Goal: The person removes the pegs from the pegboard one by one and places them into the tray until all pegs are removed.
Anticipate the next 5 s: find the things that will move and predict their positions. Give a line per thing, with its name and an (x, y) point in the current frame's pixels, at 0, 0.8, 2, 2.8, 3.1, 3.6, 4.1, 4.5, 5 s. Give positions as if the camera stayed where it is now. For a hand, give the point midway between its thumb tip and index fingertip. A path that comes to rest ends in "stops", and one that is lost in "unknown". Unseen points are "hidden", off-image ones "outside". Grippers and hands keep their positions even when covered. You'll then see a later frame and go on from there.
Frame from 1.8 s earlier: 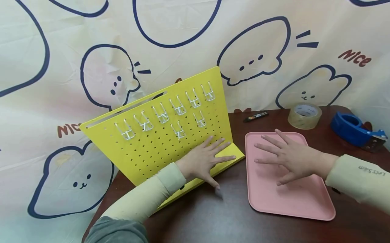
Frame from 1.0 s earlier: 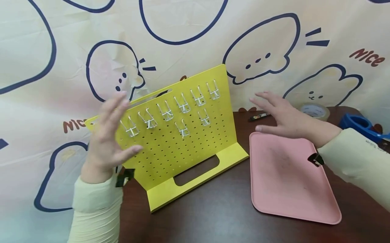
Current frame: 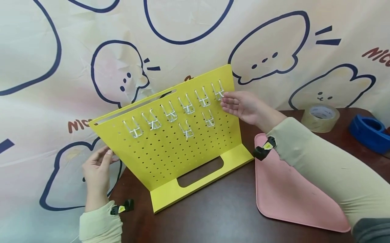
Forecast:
white metal peg hook: (219, 93) (219, 92) (272, 137) (269, 138) stops
white metal peg hook: (204, 100) (204, 100) (204, 100) (204, 100) (204, 100) (204, 100) (203, 98) (224, 94) (264, 105)
left hand: (108, 145) (113, 150) (115, 147) (116, 146) stops
right hand: (219, 94) (216, 95) (270, 143) (271, 138) (245, 118) (203, 103) (198, 104) (220, 103) (259, 114)

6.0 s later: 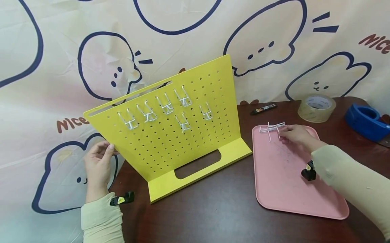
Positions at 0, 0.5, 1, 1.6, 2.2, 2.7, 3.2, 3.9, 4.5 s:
white metal peg hook: (185, 100) (185, 100) (185, 100) (185, 100) (185, 100) (185, 100) (183, 98) (201, 93) (270, 103)
right hand: (275, 133) (273, 137) (274, 136) (274, 138) (254, 121) (197, 106) (179, 104) (198, 103) (266, 111)

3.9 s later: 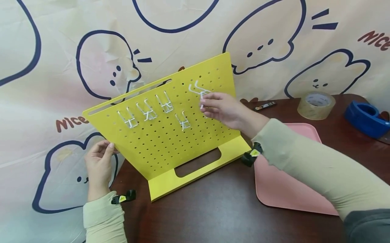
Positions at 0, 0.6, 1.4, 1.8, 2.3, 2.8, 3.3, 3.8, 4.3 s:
white metal peg hook: (200, 92) (270, 101) (286, 116) (288, 118) (285, 123) (282, 125) (281, 127) stops
right hand: (197, 101) (266, 109) (284, 122) (286, 126) (283, 129) (280, 132) (279, 134) (278, 136) (272, 127)

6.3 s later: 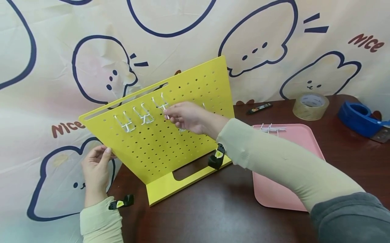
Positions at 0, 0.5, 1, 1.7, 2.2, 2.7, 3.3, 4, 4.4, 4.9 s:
white metal peg hook: (163, 106) (191, 95) (231, 88) (278, 100) (287, 114) (288, 124) (287, 127) stops
right hand: (160, 113) (189, 106) (229, 98) (274, 108) (285, 122) (285, 131) (284, 134) unknown

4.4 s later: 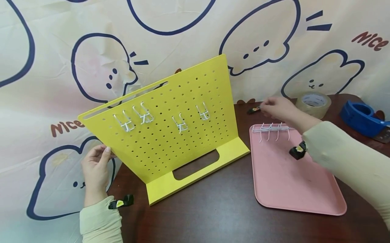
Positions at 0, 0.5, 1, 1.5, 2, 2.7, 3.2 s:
white metal peg hook: (145, 117) (145, 117) (145, 117) (143, 114) (144, 113) (234, 87) (277, 99)
right hand: (256, 109) (191, 105) (152, 113) (138, 119) (143, 120) (230, 97) (272, 106)

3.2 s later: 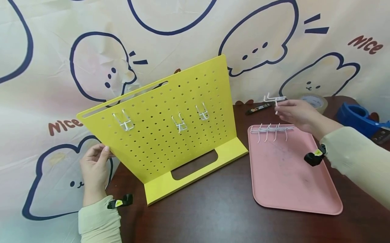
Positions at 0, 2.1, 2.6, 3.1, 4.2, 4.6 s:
white metal peg hook: (275, 100) hidden hidden (294, 130) stops

